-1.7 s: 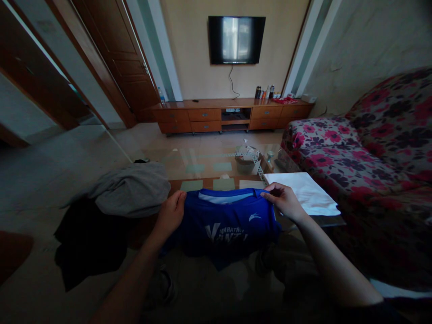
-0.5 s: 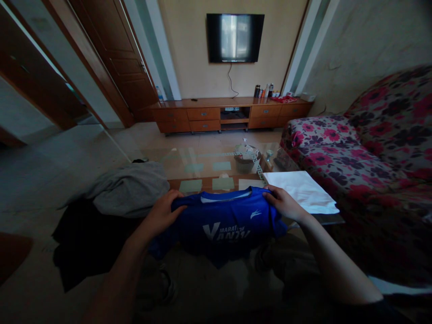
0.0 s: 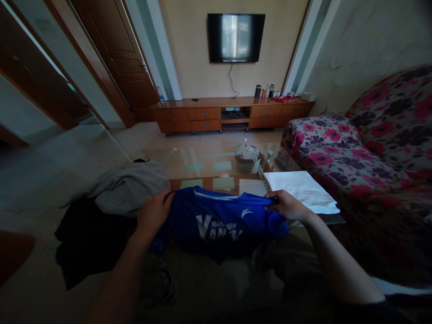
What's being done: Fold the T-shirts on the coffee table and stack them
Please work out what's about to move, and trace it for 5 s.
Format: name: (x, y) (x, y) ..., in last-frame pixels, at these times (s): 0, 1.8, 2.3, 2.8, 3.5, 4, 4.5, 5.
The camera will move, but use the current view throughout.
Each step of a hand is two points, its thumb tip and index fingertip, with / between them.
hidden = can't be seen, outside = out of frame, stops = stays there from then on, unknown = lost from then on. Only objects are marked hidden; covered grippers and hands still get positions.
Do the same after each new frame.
blue Yantai Marathon T-shirt: (220, 227) (217, 274) (218, 251) (226, 210) (225, 200) (224, 204) stops
left hand: (175, 195)/(174, 196) outside/(37, 179) outside (110, 131)/(116, 143) (186, 157)/(183, 162) (191, 165)/(188, 163) (206, 167)/(206, 162) (211, 165)/(208, 159)
right hand: (266, 209)/(265, 206) (430, 168)/(397, 159) unknown

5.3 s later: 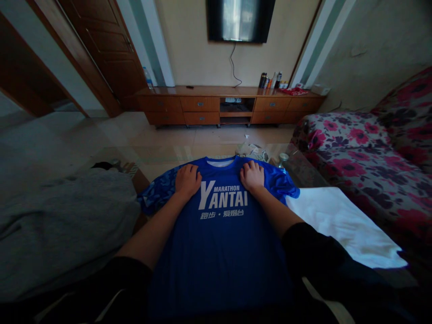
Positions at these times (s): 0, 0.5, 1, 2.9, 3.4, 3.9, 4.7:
blue Yantai Marathon T-shirt: (221, 236) (223, 248) (223, 271) (226, 268) (229, 262) (228, 261) (225, 260)
left hand: (200, 174)/(199, 168) (191, 219)/(185, 204) (183, 283)/(179, 251) unknown
right hand: (242, 170)/(244, 168) (246, 211)/(252, 195) (260, 267)/(263, 236) (253, 310)/(246, 265) stops

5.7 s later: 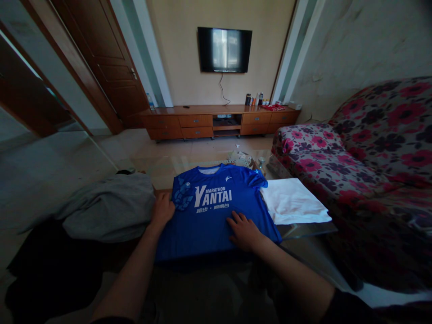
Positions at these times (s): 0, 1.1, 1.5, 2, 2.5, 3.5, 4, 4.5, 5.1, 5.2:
left hand: (171, 202)/(171, 194) (186, 206)/(180, 196) stops
right hand: (232, 238)/(227, 219) (257, 189)/(262, 184) (257, 185)/(259, 183) (256, 182)/(255, 179) (245, 196)/(240, 190) (220, 188)/(221, 185) (232, 184)/(240, 177) (224, 185)/(232, 176) (228, 177)/(237, 169) (226, 178)/(234, 170)

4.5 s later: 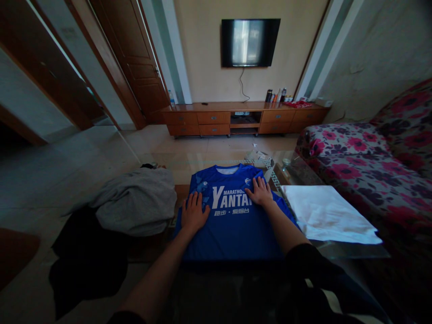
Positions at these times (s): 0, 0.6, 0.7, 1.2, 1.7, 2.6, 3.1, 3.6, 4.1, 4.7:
blue Yantai Marathon T-shirt: (234, 222) (233, 223) (232, 224) (233, 224) (232, 224) (236, 234) (236, 234) (238, 257) (237, 219) (235, 218)
right hand: (247, 187)/(255, 178) (250, 179)/(260, 171) (248, 179)/(256, 172) (249, 193)/(252, 184) (256, 193)/(263, 185) (318, 294)/(325, 287) (322, 314)/(327, 303) (327, 280)/(324, 285) (316, 238)/(303, 222) (302, 244)/(293, 235)

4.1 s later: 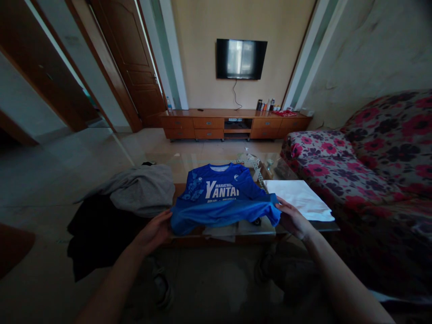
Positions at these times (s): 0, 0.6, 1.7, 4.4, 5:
blue Yantai Marathon T-shirt: (224, 200) (223, 200) (222, 199) (220, 217) (222, 210)
left hand: (174, 215)/(177, 210) (187, 228)/(188, 223) (163, 208)/(165, 206) (140, 224)/(141, 221) (179, 197)/(175, 197)
right hand: (276, 206)/(271, 198) (268, 212)/(264, 209) (285, 199)/(284, 202) (301, 218)/(302, 216) (265, 196)/(269, 195)

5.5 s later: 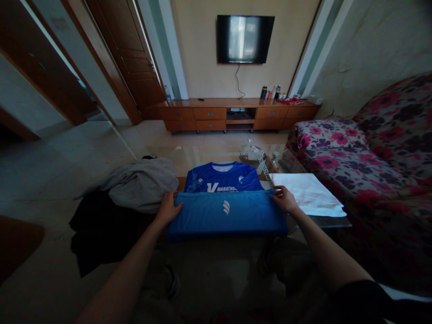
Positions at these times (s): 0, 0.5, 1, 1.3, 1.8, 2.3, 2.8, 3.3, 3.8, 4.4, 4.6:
blue Yantai Marathon T-shirt: (226, 204) (227, 205) (225, 202) (224, 192) stops
left hand: (183, 203)/(178, 193) (173, 222)/(167, 227) (204, 199)/(200, 189) (202, 188)/(199, 179) (195, 196)/(192, 187) (176, 211)/(173, 214) (173, 213)/(169, 221) (170, 223)/(162, 228) (171, 225)/(164, 229) (211, 208)/(210, 203) (220, 210)/(220, 200)
right hand: (272, 197)/(275, 189) (278, 214)/(284, 214) (251, 197)/(253, 187) (248, 185)/(250, 177) (250, 196)/(253, 186) (274, 203)/(278, 203) (278, 199)/(281, 206) (282, 205)/(284, 209) (279, 211)/(286, 216) (243, 196)/(244, 192) (219, 202)/(221, 191)

